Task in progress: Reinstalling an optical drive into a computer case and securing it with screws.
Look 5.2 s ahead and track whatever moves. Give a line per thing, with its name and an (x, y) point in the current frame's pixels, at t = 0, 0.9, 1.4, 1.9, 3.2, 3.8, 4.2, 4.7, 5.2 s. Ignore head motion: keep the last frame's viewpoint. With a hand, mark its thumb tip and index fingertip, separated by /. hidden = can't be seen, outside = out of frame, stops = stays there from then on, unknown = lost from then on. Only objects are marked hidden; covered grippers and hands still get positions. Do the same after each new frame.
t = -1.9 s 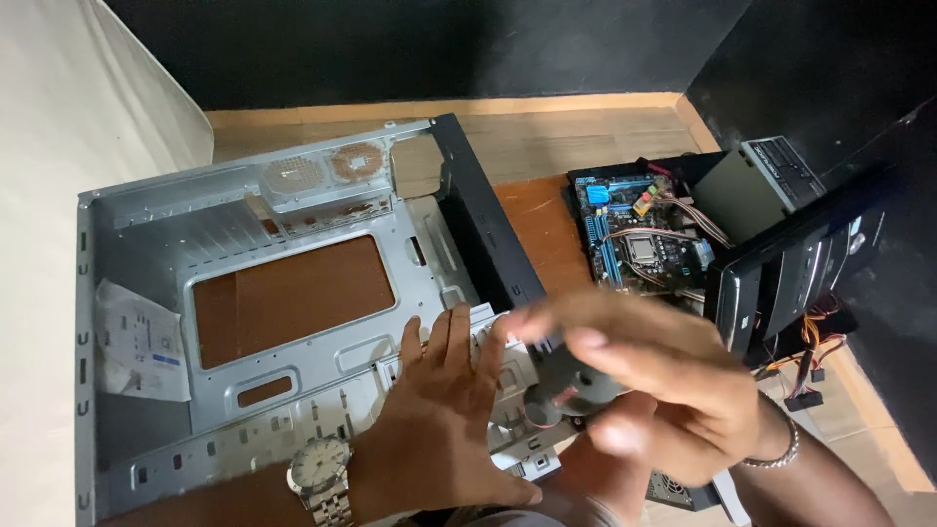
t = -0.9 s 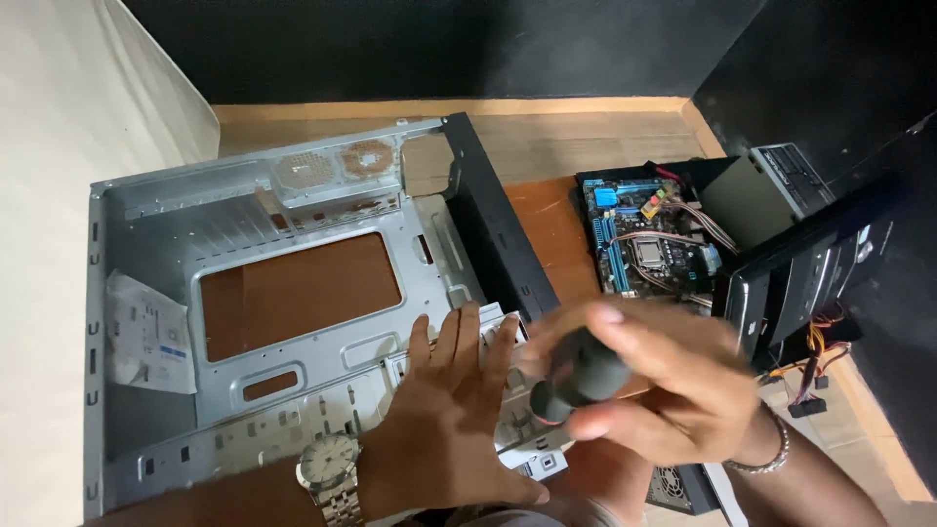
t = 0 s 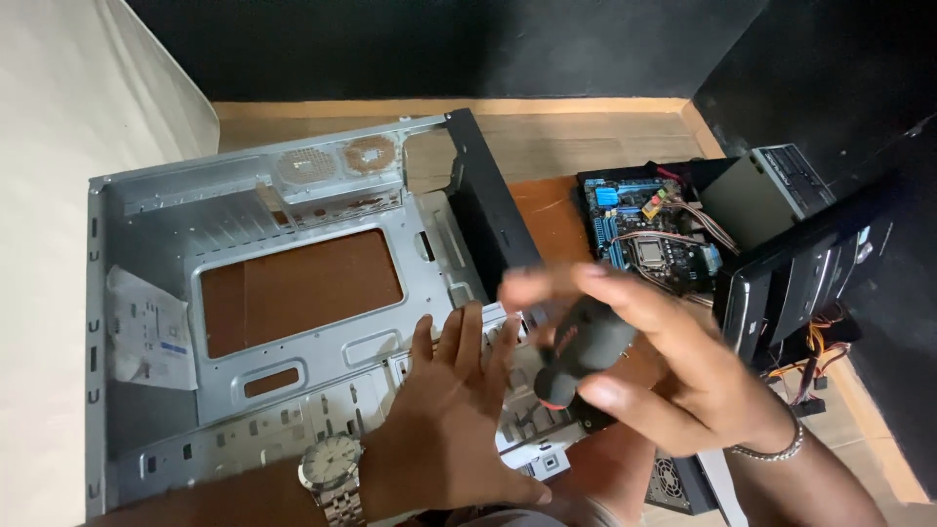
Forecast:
black and red screwdriver: (571, 366) (558, 374) (557, 389) (566, 385) (563, 381) (565, 375) (566, 370) (567, 372) (613, 381)
right hand: (573, 401)/(578, 270) (568, 428)/(567, 296) (596, 412)/(552, 314) (614, 417)/(581, 343) (616, 397)/(564, 322) (585, 409)/(573, 308) (597, 394)/(565, 314) (589, 398)/(575, 319) (632, 379)/(698, 318)

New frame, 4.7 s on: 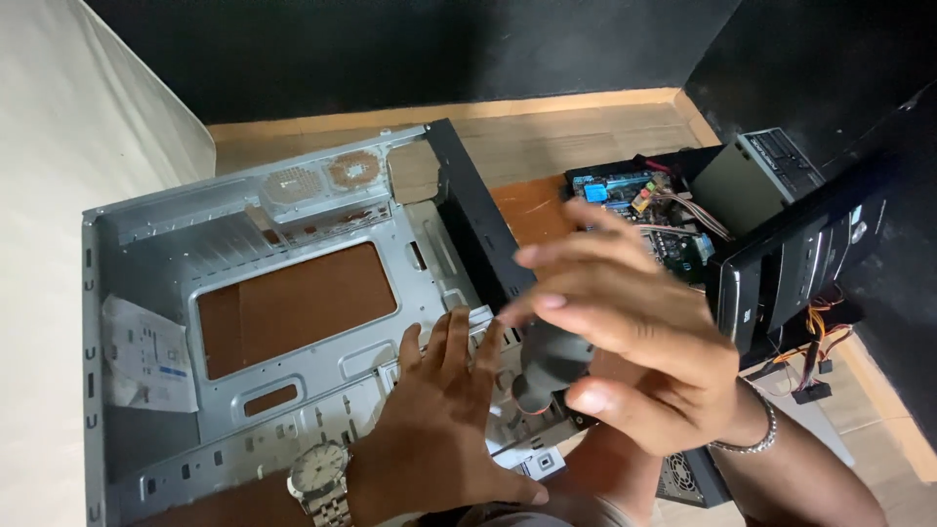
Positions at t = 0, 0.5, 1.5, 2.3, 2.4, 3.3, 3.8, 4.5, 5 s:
gray metal computer case: (302, 332) (302, 332) (302, 332) (302, 332) (302, 332) (302, 332) (302, 332) (291, 361) (368, 405)
black and red screwdriver: (545, 373) (600, 379) (587, 350) (580, 344) (579, 344) (589, 361) (594, 371) stops
paintbrush with red-tipped handle: hidden hidden (520, 270) (520, 270) (520, 270) (537, 286) (572, 247) (597, 290) (597, 290)
left hand: (539, 501)/(491, 322) (542, 502)/(492, 328) (536, 505)/(498, 451) (537, 506)/(504, 457) (536, 504)/(504, 458) (525, 489)/(486, 416) (459, 446)/(467, 393) (406, 505)/(460, 427) (522, 364)/(572, 325)
right hand: (558, 398)/(540, 320) (614, 377)/(675, 313) (599, 374)/(630, 380) (609, 382)/(619, 392) (606, 384)/(617, 396) (527, 300)/(527, 284) (579, 285)/(585, 262) (560, 446)/(517, 447) (635, 481)/(739, 428)

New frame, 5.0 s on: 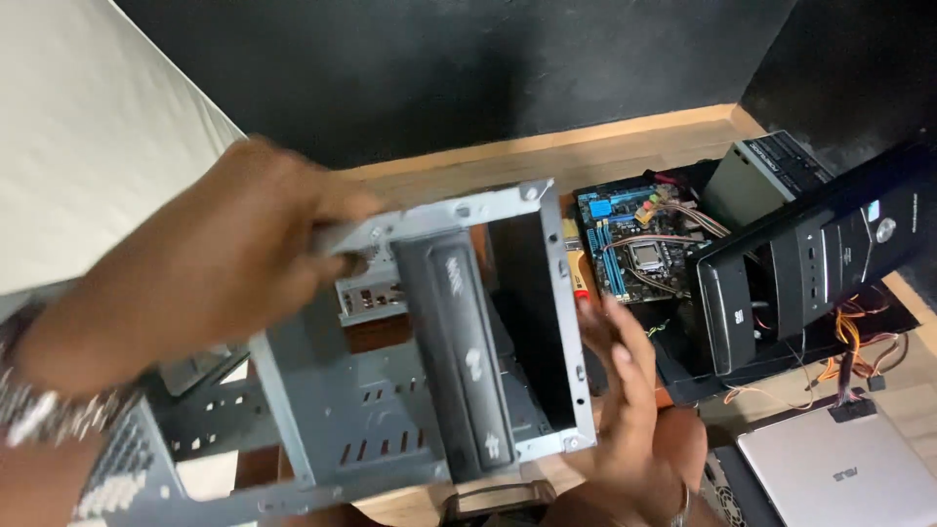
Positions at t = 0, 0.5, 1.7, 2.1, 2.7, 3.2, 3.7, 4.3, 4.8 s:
gray metal computer case: (322, 359) (286, 247) (171, 295) (275, 287) (331, 306) (365, 295) (399, 274) (378, 273) (378, 275)
left hand: (355, 267)/(401, 236) (460, 292)/(412, 165) unknown
right hand: (532, 419)/(598, 347) (521, 305)/(570, 217) (389, 481)/(352, 448) (443, 458)/(449, 368) (499, 309)/(482, 256) (504, 244)/(483, 217) (505, 197)/(495, 172) (384, 490)/(397, 417) (362, 470)/(380, 411)

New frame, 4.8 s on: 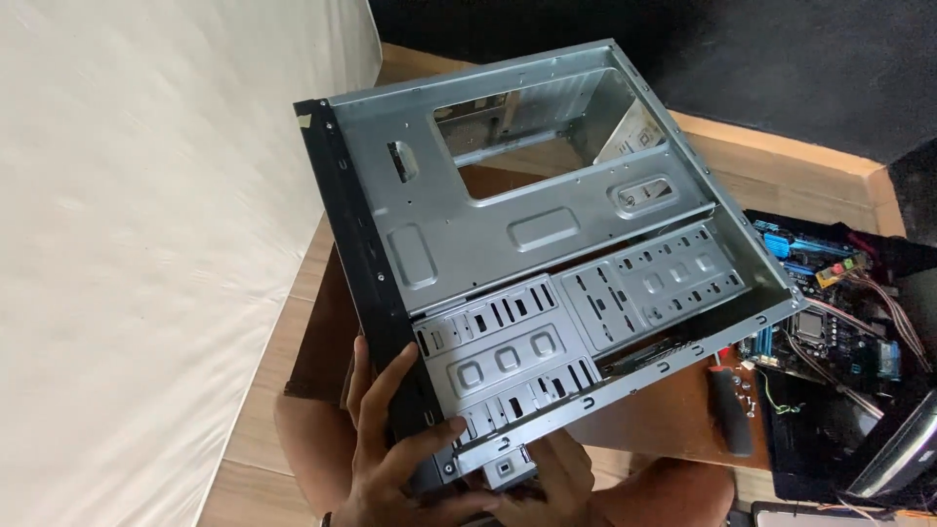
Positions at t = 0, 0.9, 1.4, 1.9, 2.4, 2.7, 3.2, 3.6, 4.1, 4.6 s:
gray metal computer case: (534, 256) (548, 260) (557, 262) stops
black and red screwdriver: (726, 395) (726, 395) (710, 384) (829, 451) (845, 465) (848, 469) outside outside outside outside
small silver screw: hidden hidden hidden hidden hidden (730, 385) (715, 446) (711, 494) (718, 506) (672, 507)
right hand: (469, 484)/(500, 419) (633, 456)/(643, 445) (709, 410)/(739, 398) (820, 498)/(875, 493) (839, 520)/(899, 517) (842, 526)/(901, 523) outside outside outside outside

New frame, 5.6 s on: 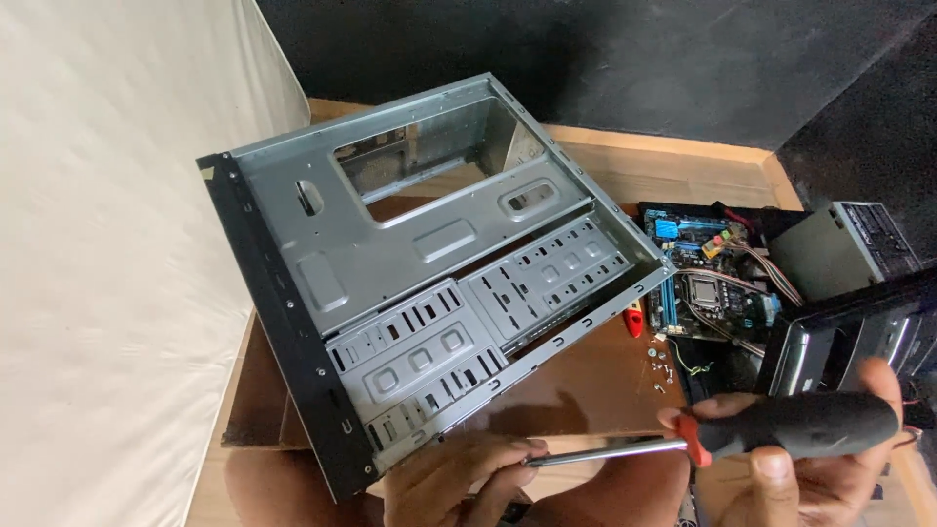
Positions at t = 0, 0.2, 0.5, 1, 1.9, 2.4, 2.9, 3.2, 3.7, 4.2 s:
black and red screwdriver: (725, 436) (733, 439) (744, 456) (764, 479) (766, 488) (749, 466) (733, 446) (737, 448) (749, 436) (654, 372)
small silver screw: (527, 463) (526, 461) (534, 474) (543, 477) (553, 487) (554, 491) (549, 480) (549, 481) (543, 470) (470, 429)
left hand: (530, 469)/(528, 458) (529, 466)/(519, 459) (544, 493)/(523, 479) (546, 494)/(527, 475) (566, 505)/(543, 491) (566, 501)/(544, 497) (560, 500)/(540, 488) (561, 501)/(542, 492) (479, 509)/(495, 468) (475, 481)/(430, 432)
right hand: (765, 447)/(878, 363) (767, 452)/(899, 378) (775, 475)/(905, 395) (800, 495)/(930, 417) (796, 504)/(929, 431) (779, 477)/(879, 404) (767, 454)/(844, 382) (771, 458)/(856, 380) (791, 444)/(893, 361) (672, 383)/(778, 259)

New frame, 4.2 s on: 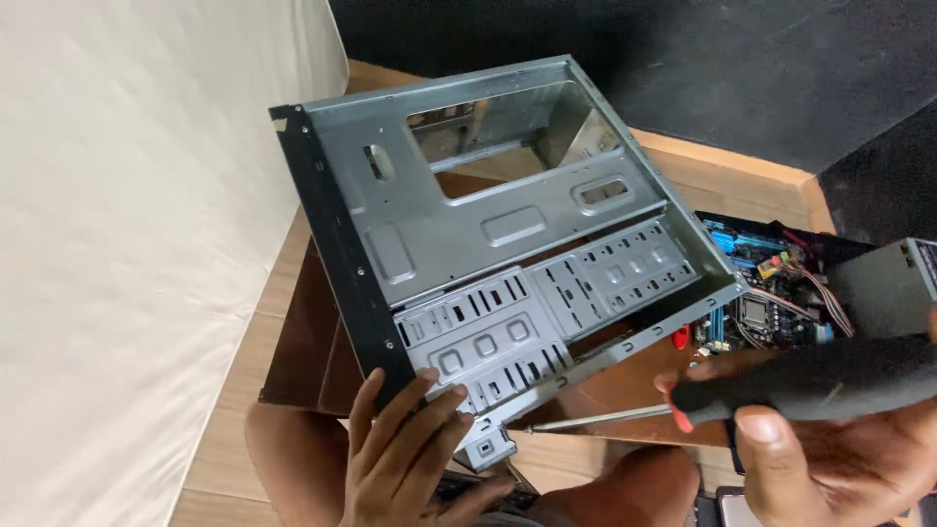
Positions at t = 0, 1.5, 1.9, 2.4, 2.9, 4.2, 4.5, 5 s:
black and red screwdriver: (739, 398) (631, 342) (604, 345) (605, 346) (578, 365) (534, 352) (533, 363) (543, 368)
small silver screw: (527, 429) (485, 390) (475, 384) (479, 390) hidden hidden hidden hidden
left hand: (513, 482)/(473, 425) (509, 474)/(479, 437) (507, 469)/(478, 432) stops
right hand: (757, 413)/(908, 302) (630, 361)/(754, 245) (589, 376)/(720, 260) (590, 376)/(718, 265) (579, 412)/(651, 293) (560, 401)/(579, 309) (554, 417)/(582, 309) (564, 415)/(586, 311)

